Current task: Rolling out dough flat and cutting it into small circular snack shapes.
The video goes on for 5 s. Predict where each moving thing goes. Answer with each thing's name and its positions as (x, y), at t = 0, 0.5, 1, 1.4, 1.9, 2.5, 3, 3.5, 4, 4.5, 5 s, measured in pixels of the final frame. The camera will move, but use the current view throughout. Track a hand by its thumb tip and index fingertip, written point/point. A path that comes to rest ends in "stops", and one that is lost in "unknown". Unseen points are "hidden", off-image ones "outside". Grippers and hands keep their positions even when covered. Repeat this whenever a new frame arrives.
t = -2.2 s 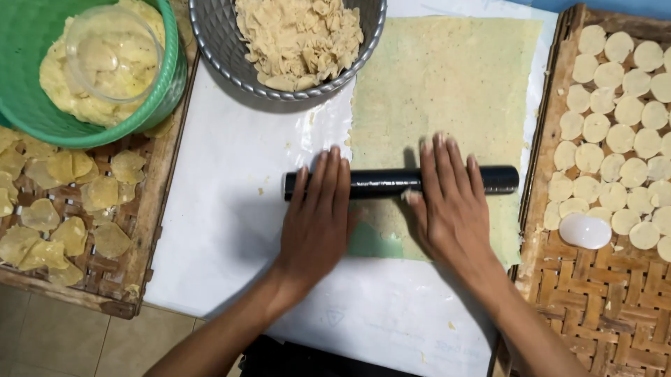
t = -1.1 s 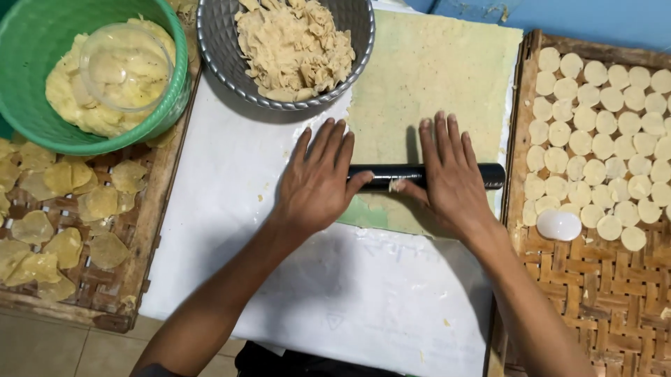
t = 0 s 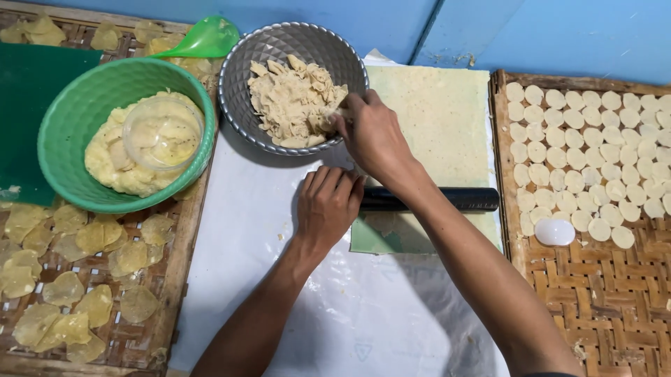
left hand: (361, 177)/(354, 179) (359, 179)/(355, 180) (354, 180)/(349, 176) (354, 177)/(350, 171) (360, 174)/(348, 172) (355, 202)/(357, 174) (348, 207)/(356, 180) (344, 205)/(351, 171) (346, 205)/(350, 169) (344, 220)/(347, 185) (339, 219)/(342, 187)
right hand: (339, 120)/(345, 112) (360, 127)/(354, 122) (370, 158)/(359, 102) (363, 171)/(368, 157) (373, 222)/(373, 222) (377, 227)/(364, 214) (377, 230)/(363, 219) (383, 183)/(390, 148) (383, 174)/(393, 140) (380, 188)/(388, 155) (379, 181)/(388, 149)

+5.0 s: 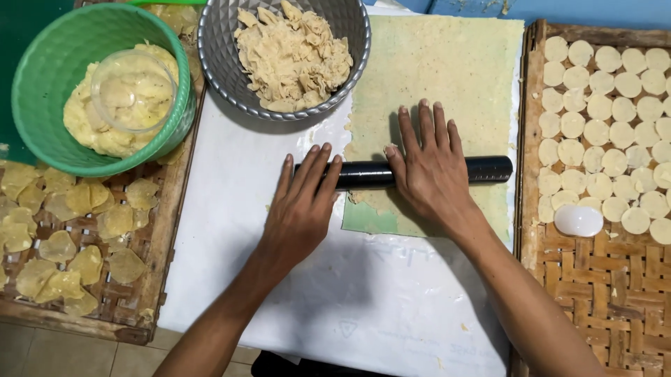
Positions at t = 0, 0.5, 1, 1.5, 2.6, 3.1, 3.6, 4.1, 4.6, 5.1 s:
black rolling pin: (403, 174) (399, 156) (395, 174) (394, 205) (401, 261) (407, 216) (399, 196) (405, 249) (397, 287) (396, 294)
left hand: (337, 192)/(341, 157) (330, 187)/(327, 156) (343, 151)/(331, 125) (346, 229)/(327, 184) (344, 281)/(330, 253) (355, 237)/(340, 204) (345, 189)/(325, 152) (344, 279)/(326, 254) (348, 299)/(329, 271) (351, 304)/(332, 271)
right hand: (386, 151)/(400, 112) (388, 103)/(407, 70) (412, 124)/(441, 93) (418, 201)/(437, 158) (405, 280)/(416, 241) (405, 225)/(405, 194) (396, 188)/(405, 146) (418, 277)/(421, 249) (379, 257)/(367, 243) (360, 237)/(354, 236)

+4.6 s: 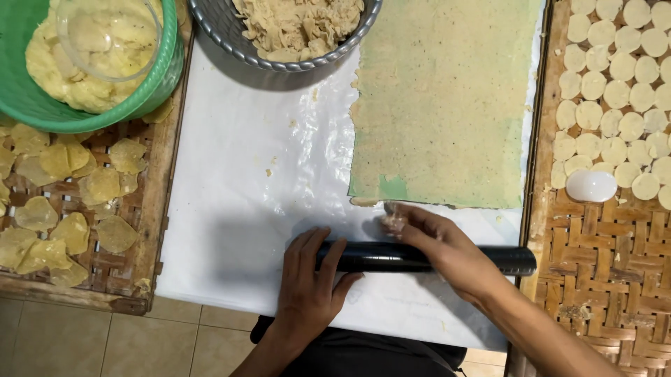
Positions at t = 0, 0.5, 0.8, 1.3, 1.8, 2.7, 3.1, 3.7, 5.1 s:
black rolling pin: (414, 258) (413, 264) (414, 264) (415, 267) (421, 271) (419, 265) (403, 187) (402, 202) (409, 145)
left hand: (363, 270)/(343, 241) (365, 275)/(345, 241) (365, 274)/(346, 242) (362, 278)/(344, 246) (363, 282)/(346, 248) (375, 269)/(374, 240) (362, 201)/(354, 166) (371, 244)/(358, 195) (353, 113)/(351, 112)
right hand: (395, 226)/(379, 211) (375, 205)/(367, 205) (368, 193)/(360, 197) (382, 216)/(379, 207) (387, 177)/(386, 176) (412, 229)/(405, 195) (419, 192)/(419, 168) (416, 231)/(426, 187) outside/(327, 0)

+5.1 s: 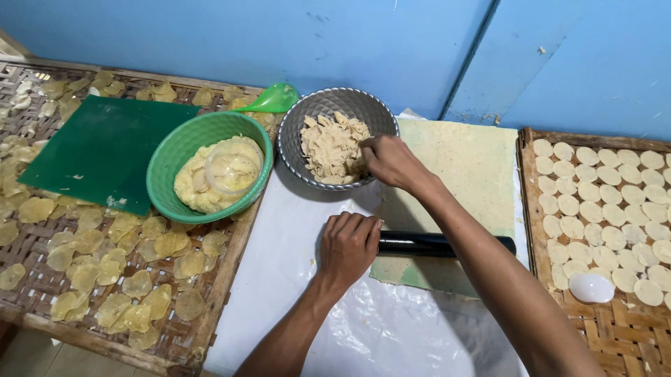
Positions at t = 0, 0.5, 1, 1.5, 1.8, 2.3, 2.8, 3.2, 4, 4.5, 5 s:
black rolling pin: (419, 244) (419, 244) (417, 248) (417, 248) (423, 233) (427, 226) (426, 231) (426, 246) (425, 258) (424, 265) (424, 288)
left hand: (379, 221)/(378, 222) (379, 222)/(377, 222) (376, 226)/(374, 226) (389, 263)/(381, 236) (388, 256)/(375, 230) (390, 252)/(376, 227) (389, 254)/(376, 229) (390, 264)/(387, 235) (398, 266)/(388, 227) (400, 265)/(383, 231) (389, 273)/(372, 239)
right hand: (367, 158)/(363, 164) (373, 154)/(368, 149) (380, 158)/(373, 135) (432, 259)/(426, 246) (419, 276)/(412, 269) (423, 293)/(409, 273) (402, 297)/(400, 279) (412, 302)/(403, 282) (431, 242)/(433, 210) (433, 250)/(444, 217) (434, 269)/(437, 236)

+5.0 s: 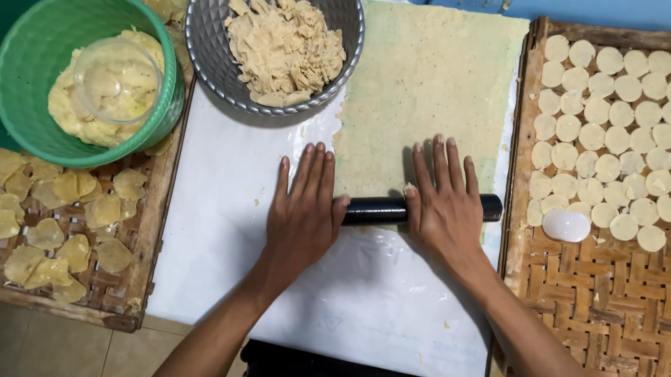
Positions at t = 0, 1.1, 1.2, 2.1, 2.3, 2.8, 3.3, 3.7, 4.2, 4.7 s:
black rolling pin: (392, 210) (393, 295) (394, 295) (388, 300) (386, 302) (389, 311) (372, 304) (377, 258) (381, 275) (386, 283)
left hand: (351, 196)/(333, 154) (335, 289)/(327, 272) (334, 291)/(328, 274) (338, 295)/(330, 271) (336, 296)/(333, 272) (337, 303)/(333, 276) (329, 298)/(313, 268) (315, 207)/(313, 217) (322, 215)/(322, 225) (325, 221)/(328, 228)
right hand: (406, 187)/(416, 147) (381, 290)/(385, 247) (369, 287)/(363, 256) (331, 192)/(331, 194) (363, 259)/(362, 236) (350, 212)/(340, 214) (350, 148)/(347, 142) (359, 118)/(351, 110) (324, 132)/(327, 130) (331, 124)/(337, 119)

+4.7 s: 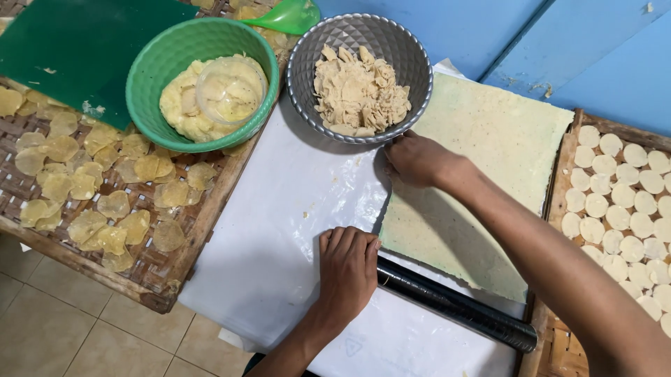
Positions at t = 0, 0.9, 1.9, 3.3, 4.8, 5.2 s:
black rolling pin: (435, 296) (359, 290) (307, 206) stops
small white round cutter: (603, 288) (603, 288) (610, 289) (477, 171) (435, 165) (472, 178)
green board with rolled dough sheet: (474, 183) (474, 183) (496, 180) (477, 281) stops
left hand: (375, 241)/(376, 248) (306, 318)/(285, 294) (410, 208)/(404, 181) (413, 167)/(429, 154) stops
right hand: (389, 163)/(391, 161) (397, 97)/(385, 68) (608, 283)/(625, 269) (468, 178)/(481, 171) (425, 176)/(444, 169) (461, 190)/(482, 171)

